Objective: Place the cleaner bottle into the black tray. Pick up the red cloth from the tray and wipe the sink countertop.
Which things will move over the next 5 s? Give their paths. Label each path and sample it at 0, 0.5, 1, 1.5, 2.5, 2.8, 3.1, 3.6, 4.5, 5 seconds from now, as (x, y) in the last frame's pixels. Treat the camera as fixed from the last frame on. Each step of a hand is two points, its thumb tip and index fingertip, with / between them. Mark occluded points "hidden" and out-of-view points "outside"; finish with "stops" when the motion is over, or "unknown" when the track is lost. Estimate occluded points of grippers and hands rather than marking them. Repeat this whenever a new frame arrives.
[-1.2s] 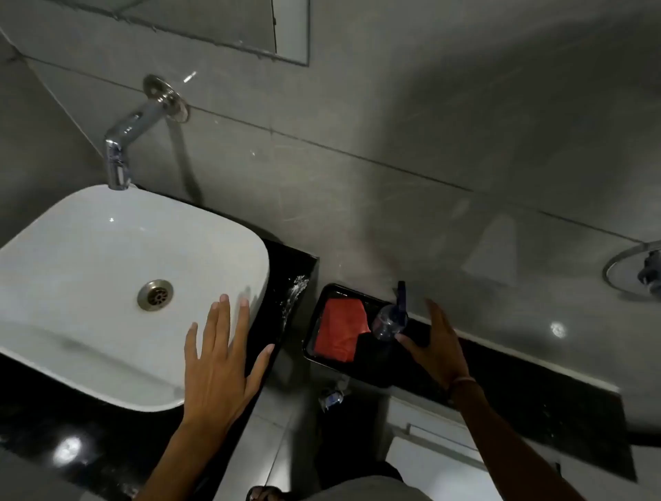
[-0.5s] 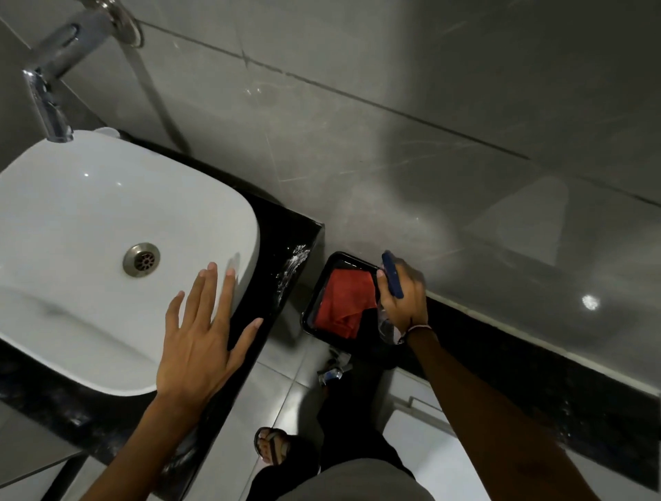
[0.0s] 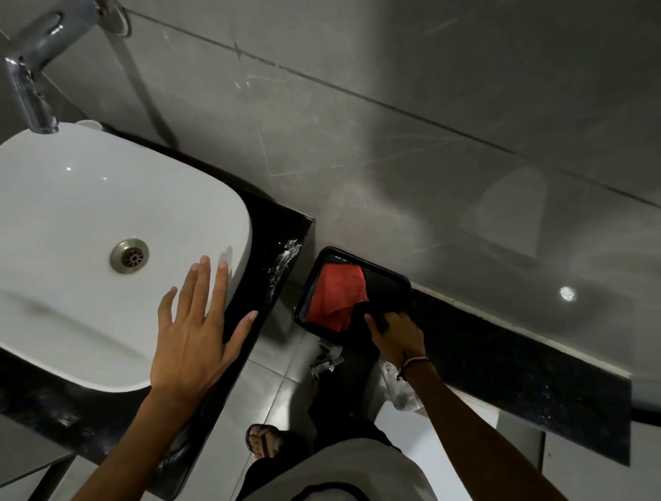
clear spray bottle with blue trigger: (397, 372) (384, 302) (390, 289) stops
red cloth: (337, 295) (337, 295) (337, 295) (336, 292) (330, 294) (328, 299) (323, 285) (284, 238) (280, 237) (238, 332)
left hand: (248, 313)/(218, 265) (249, 312)/(215, 262) (253, 312)/(218, 259) (249, 300)/(217, 252) (249, 300)/(217, 251) (248, 298)/(215, 250) (220, 299)/(188, 259) (116, 321)/(102, 299) (131, 323)/(123, 286) (96, 321)/(91, 281)
right hand: (367, 315)/(381, 326) (376, 275)/(394, 271) (365, 334)/(391, 325) (343, 287)/(345, 304) (338, 290)/(332, 308) (325, 307)/(341, 307) (319, 295)/(323, 281) (280, 248)/(291, 235) (280, 231)/(277, 213) (231, 322)/(240, 297)

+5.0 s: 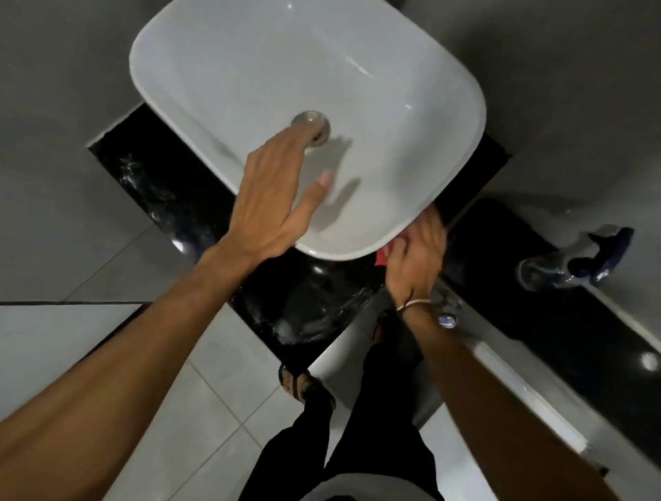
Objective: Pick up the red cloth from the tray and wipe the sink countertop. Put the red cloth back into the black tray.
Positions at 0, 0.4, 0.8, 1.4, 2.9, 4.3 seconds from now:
red cloth: (395, 248) (291, 342) (301, 327) (237, 255) (203, 253) (426, 302)
left hand: (325, 170)/(319, 127) (197, 338)/(209, 315) (346, 328)/(314, 289) (242, 279)/(262, 243) (223, 251)/(187, 226) (431, 317)/(425, 258)
right hand: (400, 234)/(406, 213) (294, 321)/(298, 298) (347, 142)/(350, 157) (323, 189)/(340, 185) (308, 197)/(333, 194) (509, 262)/(472, 266)

